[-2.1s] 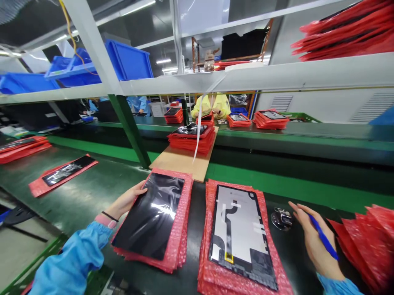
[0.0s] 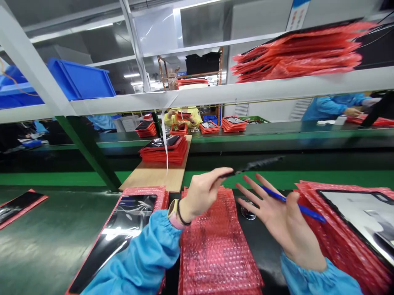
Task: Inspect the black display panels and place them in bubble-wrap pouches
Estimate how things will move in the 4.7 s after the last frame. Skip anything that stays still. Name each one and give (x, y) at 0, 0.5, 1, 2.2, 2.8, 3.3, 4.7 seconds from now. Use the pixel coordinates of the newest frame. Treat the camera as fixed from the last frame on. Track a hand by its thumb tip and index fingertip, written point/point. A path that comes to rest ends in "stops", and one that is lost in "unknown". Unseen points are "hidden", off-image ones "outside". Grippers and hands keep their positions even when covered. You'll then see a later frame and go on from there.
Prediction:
blue pen: (292, 204) (290, 209) (298, 215) (262, 217) (274, 224) (256, 225) hidden
black display panel: (252, 166) (240, 180) (241, 180) (207, 188) (206, 200) (210, 206) (231, 200)
left hand: (221, 179)/(232, 171) (247, 226)/(257, 231) (188, 164)/(189, 170) (162, 163)/(163, 165) (168, 162)/(168, 167) (174, 168)/(184, 173) (203, 200)/(176, 169)
right hand: (294, 186)/(259, 176) (275, 196)/(246, 180) (282, 201)/(254, 194) (231, 203)/(224, 194) (236, 205)/(232, 211) (223, 211)/(221, 190) unknown

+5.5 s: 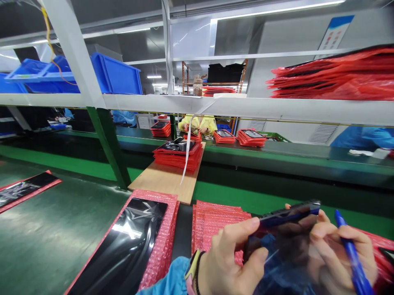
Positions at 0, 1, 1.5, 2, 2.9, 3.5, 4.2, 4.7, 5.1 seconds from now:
blue pen: (352, 256) (335, 238) (352, 253) (334, 250) (254, 245) (290, 248) outside outside outside
black display panel: (286, 250) (273, 252) (269, 250) (271, 255) (228, 275) (198, 279) (127, 248) (129, 237) (129, 237)
red bubble-wrap pouch: (219, 234) (219, 234) (219, 234) (219, 234) (226, 276) (198, 279) (131, 251) (133, 238) (133, 238)
black display panel: hidden hidden hidden hidden hidden (245, 279) (245, 279) (236, 275) (239, 276)
left hand: (262, 259)/(254, 222) (234, 205)/(239, 181) (233, 203)/(236, 178) (230, 204)/(233, 180) (205, 253)/(201, 244) (181, 243)/(179, 217) (134, 209)/(134, 198) (205, 254)/(207, 237) (208, 240)/(203, 229)
right hand: (308, 232)/(338, 234) (308, 223)/(317, 216) (307, 227)/(313, 216) (289, 222)/(308, 208) (241, 232)/(244, 223) (273, 232)/(271, 234) (262, 268)/(255, 276) (246, 283)/outside (248, 277)/outside

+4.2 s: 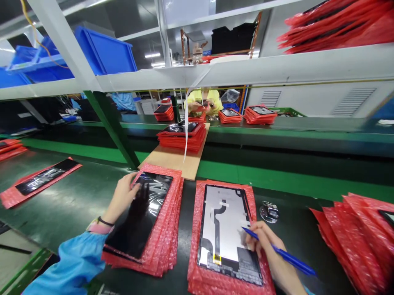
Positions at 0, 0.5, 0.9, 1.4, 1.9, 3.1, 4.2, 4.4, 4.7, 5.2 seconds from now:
blue pen: (279, 252) (274, 254) (275, 254) (346, 263) outside (308, 233) (344, 263) (356, 273) (335, 254) (296, 238)
black display panel: (140, 213) (140, 205) stops
red bubble-wrap pouch: (145, 216) (144, 206) stops
black display panel: (228, 229) (228, 229) (231, 229) (248, 196) (308, 189) (239, 150) (241, 177) (239, 180) (250, 189) (253, 197)
left hand: (143, 184)/(142, 175) (205, 217)/(208, 204) (208, 206)/(204, 198) (233, 192)/(234, 184) (301, 232)/(334, 238) (194, 167)/(196, 166) (186, 159)/(185, 163) (185, 158)/(185, 163) (195, 163)/(199, 170) (201, 171)/(207, 179)
right hand: (256, 227)/(250, 234) (241, 238)/(257, 254) (244, 234)/(253, 248) (295, 212)/(280, 208) (375, 210)/(305, 194) (264, 208)/(294, 174) (294, 223)/(283, 224) (294, 222)/(280, 214) (278, 207)/(266, 216) (253, 216)/(271, 183)

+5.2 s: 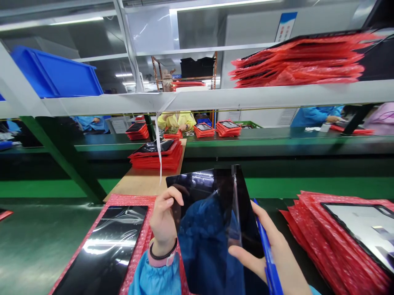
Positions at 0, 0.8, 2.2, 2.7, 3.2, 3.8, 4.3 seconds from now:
blue pen: (267, 254) (273, 259) (327, 230) (310, 217) (305, 212) (255, 218) (227, 218)
black display panel: (215, 234) (218, 232) (257, 238) (249, 239) (247, 236) (226, 267) (206, 267)
red bubble-wrap pouch: (218, 275) (218, 275) (218, 275) (218, 275) (218, 275) (218, 275) (202, 276)
left hand: (173, 199)/(180, 207) (184, 211)/(195, 220) (231, 257)/(204, 203) (212, 237)/(213, 190) (205, 203)/(206, 181) (182, 215)/(182, 202) (183, 252)/(178, 252)
right hand: (230, 239)/(240, 199) (240, 245)/(258, 231) (282, 210)/(308, 210) (279, 208)/(298, 205) (281, 205)/(290, 197) (231, 207)/(236, 195) (213, 209)/(213, 201)

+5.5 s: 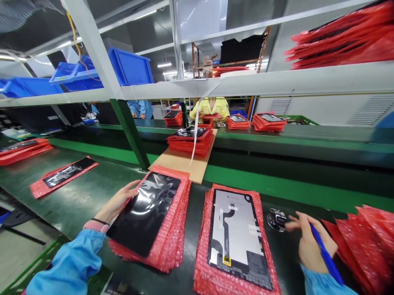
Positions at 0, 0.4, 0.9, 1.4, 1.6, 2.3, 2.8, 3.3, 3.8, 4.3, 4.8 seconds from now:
blue pen: (324, 252) (295, 266) (284, 263) (292, 264) (294, 265) (302, 278) (306, 278) (337, 277) (302, 261) (307, 268) (339, 218)
black display panel: (147, 211) (148, 210) (148, 210) (147, 210) (144, 208) (140, 202) stops
red bubble-wrap pouch: (151, 216) (152, 213) (152, 213) (151, 213) (148, 211) (143, 204) stops
black display panel: (238, 233) (238, 233) (238, 233) (238, 233) (238, 233) (237, 234) (241, 231) (239, 218) (228, 213) (228, 197) (244, 193)
red bubble-wrap pouch: (238, 238) (238, 238) (238, 238) (238, 238) (238, 238) (238, 238) (238, 238) (238, 238) (243, 239) (237, 209) (237, 209)
stack of panels in red pouches: (154, 226) (154, 226) (154, 226) (153, 225) (151, 223) (146, 214) stops
left hand: (141, 191)/(141, 182) (183, 207)/(185, 198) (212, 222)/(212, 211) (179, 255)/(194, 234) (170, 251)/(192, 232) (213, 230)/(217, 217) (223, 214)/(222, 214) (228, 205)/(229, 193) (216, 194)/(216, 186) (213, 183)/(212, 174) (226, 177)/(224, 166)
right hand: (297, 215)/(293, 214) (257, 239)/(263, 255) (251, 242)/(266, 260) (257, 241)/(268, 262) (257, 241)/(267, 262) (272, 239)/(269, 236) (283, 240)/(277, 238) (307, 233)/(296, 224) (265, 233)/(273, 241) (274, 236)/(274, 232) (282, 189)/(281, 201)

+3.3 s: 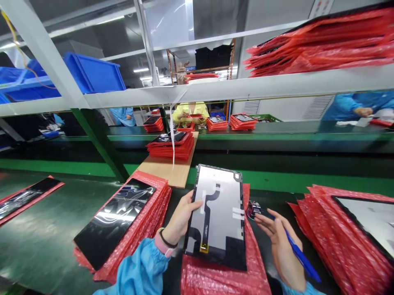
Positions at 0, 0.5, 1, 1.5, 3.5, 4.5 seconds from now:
blue pen: (295, 249) (270, 243) (274, 247) (286, 199) hidden (241, 193)
black display panel: (217, 215) (206, 212) (205, 196) (218, 190) (234, 178) (201, 163)
red bubble-wrap pouch: (225, 238) (222, 235) (208, 207) stops
left hand: (205, 204)/(206, 192) (194, 195)/(194, 187) (189, 185)/(189, 176) (200, 178)/(199, 167) (191, 160)/(191, 161) (181, 185)/(184, 187)
right hand: (272, 217)/(264, 210) (240, 225)/(248, 230) (248, 225)/(249, 222) (245, 182)/(247, 193) unknown

